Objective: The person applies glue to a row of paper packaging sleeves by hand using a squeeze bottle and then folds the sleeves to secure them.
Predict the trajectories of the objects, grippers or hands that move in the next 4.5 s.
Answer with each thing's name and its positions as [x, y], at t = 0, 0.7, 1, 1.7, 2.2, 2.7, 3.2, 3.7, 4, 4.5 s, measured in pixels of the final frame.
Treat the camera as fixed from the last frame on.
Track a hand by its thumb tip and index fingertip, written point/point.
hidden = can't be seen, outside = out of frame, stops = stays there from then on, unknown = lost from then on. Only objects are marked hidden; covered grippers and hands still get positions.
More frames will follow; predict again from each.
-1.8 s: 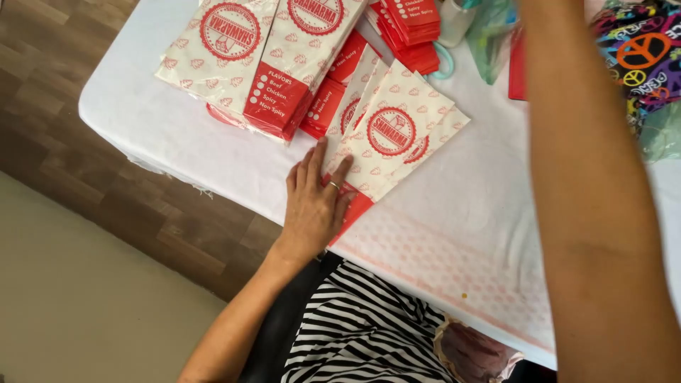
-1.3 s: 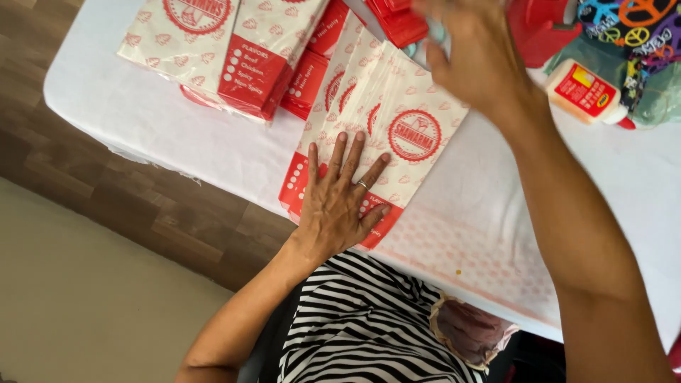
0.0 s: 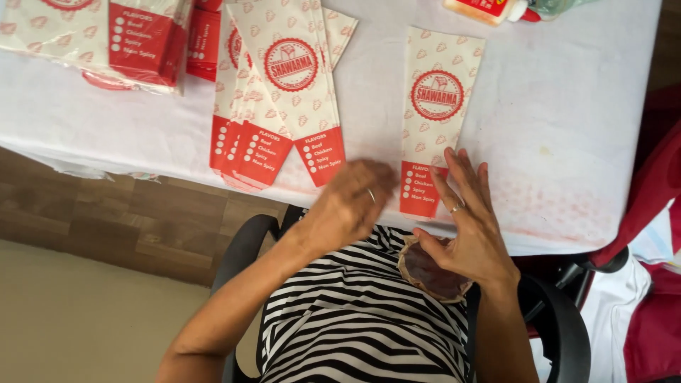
red and white shawarma sleeve: [434, 119] [451, 117] [448, 116] [448, 119] [610, 151] [617, 151] stops
red and white shawarma sleeve: [298, 89] [298, 89] [298, 89] [298, 89] [319, 88] [437, 112] [495, 122] [512, 130] stops
left hand: [393, 200]/[396, 199] [432, 215]/[431, 211] [430, 206]/[428, 205] [390, 179]/[389, 180] [326, 156]/[300, 122] [407, 173]/[381, 143] [381, 162]/[393, 147] [448, 209]/[455, 195] [483, 228]/[482, 215] [486, 221]/[482, 216]
right hand: [415, 226]/[429, 169] [440, 219]/[442, 215] [438, 208]/[447, 211] [423, 210]/[431, 186] [581, 235]/[588, 210] [482, 200]/[492, 174] [494, 178]/[521, 155] [512, 208]/[516, 204] [492, 231]/[499, 222] [496, 221]/[504, 223]

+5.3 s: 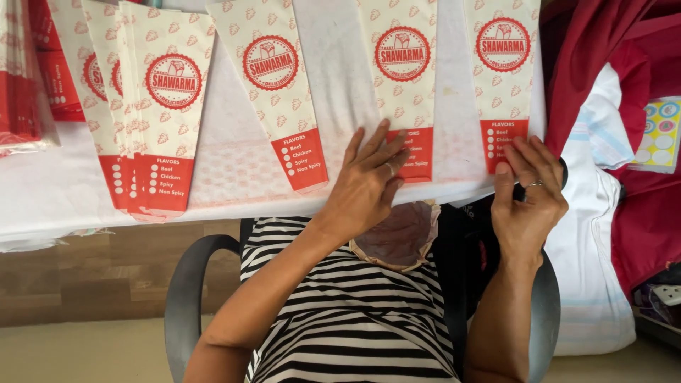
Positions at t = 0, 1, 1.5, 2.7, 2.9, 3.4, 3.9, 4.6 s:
red and white shawarma sleeve: [403, 81] [461, 74] stops
red and white shawarma sleeve: [278, 89] [278, 89] [350, 81] [355, 86] [364, 85] [407, 78] [399, 81] [399, 81]
bunch of shawarma sleeves: [149, 109] [149, 109] [149, 109] [149, 109] [149, 109] [149, 109] [142, 112] [162, 121]
left hand: [398, 180]/[409, 153] [363, 157]/[380, 140] [374, 154]/[367, 124] [357, 183]/[365, 166] [372, 186]/[381, 159] [410, 179]/[424, 153] [185, 144]/[156, 111] [287, 139]/[269, 109]
right hand: [506, 161]/[508, 146] [515, 170]/[529, 151] [380, 188]/[381, 169] [384, 177]/[381, 174] [444, 169]/[445, 155] [450, 170]/[459, 155] [457, 173]/[469, 160] [315, 206]/[314, 178]

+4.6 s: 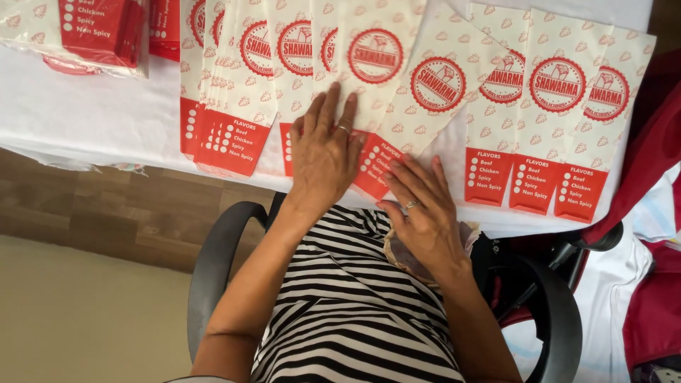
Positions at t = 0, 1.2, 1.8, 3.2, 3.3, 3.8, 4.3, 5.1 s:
red and white shawarma sleeve: [424, 106] [426, 96] [427, 94] [450, 99] stops
red and white shawarma sleeve: hidden hidden hidden [355, 83] [384, 83] [387, 87] [387, 89] [397, 93]
bunch of shawarma sleeves: [255, 83] [263, 67] [263, 67] [225, 65] [211, 64] [216, 69] stops
left hand: [364, 131]/[355, 98] [407, 193]/[403, 188] [401, 190]/[417, 175] [285, 126]/[287, 96] [277, 123]/[278, 94] [370, 193]/[369, 184] [372, 183]/[370, 179] [380, 187]/[394, 173]
right hand: [375, 202]/[385, 175] [412, 195]/[415, 193] [470, 196]/[473, 181] [350, 195]/[351, 166] [364, 195]/[373, 164] [377, 199]/[383, 185] [379, 184]/[388, 185] [435, 192]/[446, 174]

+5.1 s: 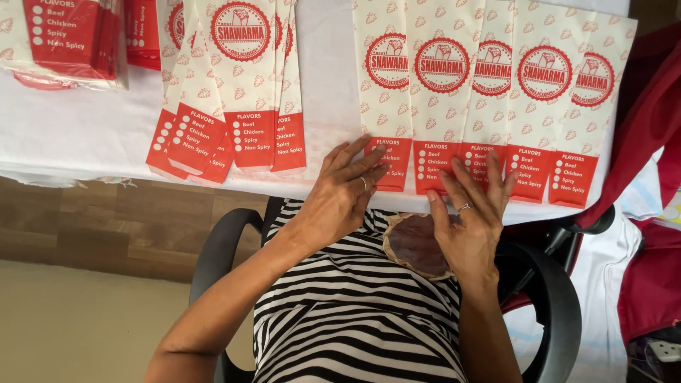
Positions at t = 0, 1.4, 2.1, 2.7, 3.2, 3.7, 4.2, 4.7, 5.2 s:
red and white shawarma sleeve: [289, 64] [289, 64] [277, 75] [308, 108] [358, 70] outside hidden hidden hidden
red and white shawarma sleeve: [244, 60] [244, 60] [213, 61] [221, 60] [202, 57] [230, 63] [343, 93] [342, 86] [343, 85]
red and white shawarma sleeve: hidden hidden hidden [168, 60] [145, 64] [232, 61] stops
bunch of shawarma sleeves: [200, 70] [200, 70] [173, 78] [131, 85] [125, 105] [170, 78] stops
left hand: [375, 186]/[388, 170] [371, 190]/[393, 176] [257, 137]/[258, 113] [217, 133]/[221, 114] [215, 133]/[221, 106] [271, 122]/[267, 108] [327, 160]/[323, 144] [329, 164]/[331, 153] [336, 189]/[334, 184]
right hand: [431, 187]/[440, 168] [426, 190]/[440, 178] [287, 198]/[278, 159] [388, 174]/[379, 162] [484, 123]/[498, 114] outside [346, 191]/[337, 184] [378, 188]/[374, 175] [350, 192]/[351, 185]

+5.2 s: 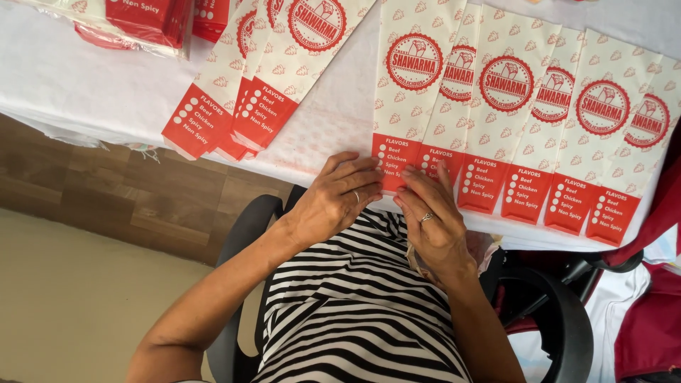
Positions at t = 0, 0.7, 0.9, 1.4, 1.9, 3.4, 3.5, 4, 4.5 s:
red and white shawarma sleeve: [300, 47] [300, 47] [300, 47] [293, 54] [304, 63] [342, 81] [343, 81] [348, 79] [351, 79]
bunch of shawarma sleeves: [245, 55] [245, 55] [245, 55] [238, 55] [253, 62] [219, 71] stops
left hand: [384, 192]/[382, 187] [386, 184]/[386, 176] [372, 178]/[380, 178] [287, 90]/[219, 46] [268, 81]/[216, 45] [346, 178]/[344, 158] [346, 175]/[344, 155] [343, 188]/[339, 176] [342, 178]/[339, 173]
right hand: [395, 197]/[397, 190] [399, 187]/[400, 182] [398, 189]/[399, 180] [398, 191]/[393, 184] [291, 139]/[315, 93] [363, 121]/[381, 96] [373, 122]/[381, 109] [347, 191]/[351, 180] [350, 179]/[357, 177]

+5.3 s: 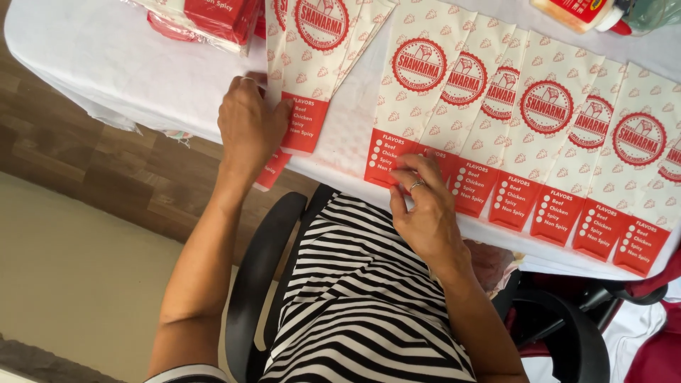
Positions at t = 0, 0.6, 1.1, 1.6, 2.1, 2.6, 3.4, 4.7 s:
red and white shawarma sleeve: [315, 49] [355, 46] [380, 61] [361, 74] [374, 66] [460, 50] [374, 70] [372, 70]
bunch of shawarma sleeves: [276, 66] [301, 77] [266, 75] [308, 92] [197, 24] [153, 7] [170, 14] [249, 34]
left hand: [285, 102]/[265, 93] [311, 111]/[293, 74] [253, 92]/[232, 54] [306, 111]/[298, 86] [278, 84]/[249, 40] [270, 67]/[258, 47] [282, 58]/[281, 70] [334, 164]/[337, 161]
right hand: [396, 183]/[392, 173] [348, 106]/[380, 82] [368, 114]/[399, 79] [369, 129]/[395, 86] [388, 109]/[424, 74] [466, 97]/[488, 84] [375, 116]/[395, 83] [346, 172]/[352, 168]

